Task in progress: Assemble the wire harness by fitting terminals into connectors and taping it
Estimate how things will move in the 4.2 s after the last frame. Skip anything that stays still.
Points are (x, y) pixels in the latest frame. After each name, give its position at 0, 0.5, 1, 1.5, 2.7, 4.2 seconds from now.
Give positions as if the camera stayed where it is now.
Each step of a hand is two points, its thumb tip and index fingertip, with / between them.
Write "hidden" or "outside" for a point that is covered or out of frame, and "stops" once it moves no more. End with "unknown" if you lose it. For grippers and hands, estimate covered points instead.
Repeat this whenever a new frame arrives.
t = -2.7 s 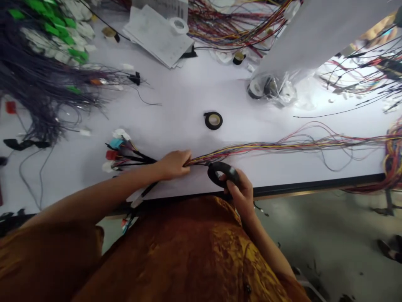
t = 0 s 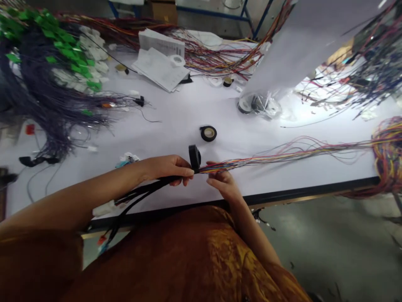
multicolored wire harness with connectors: (210, 169) (218, 170) (227, 172) (220, 168) (244, 182) (262, 177)
large black tape roll: (195, 157) (218, 163) (208, 167) (213, 156) (226, 169) (242, 167)
left hand: (197, 173)/(190, 180) (199, 181)/(201, 180) (218, 179)/(211, 193) (209, 178)/(209, 177) (234, 183)/(229, 200) (246, 178)/(253, 197)
right hand: (205, 178)/(203, 168) (227, 164)/(215, 168) (214, 194)/(210, 160) (254, 185)/(226, 178) (227, 191)/(226, 164) (247, 188)/(233, 149)

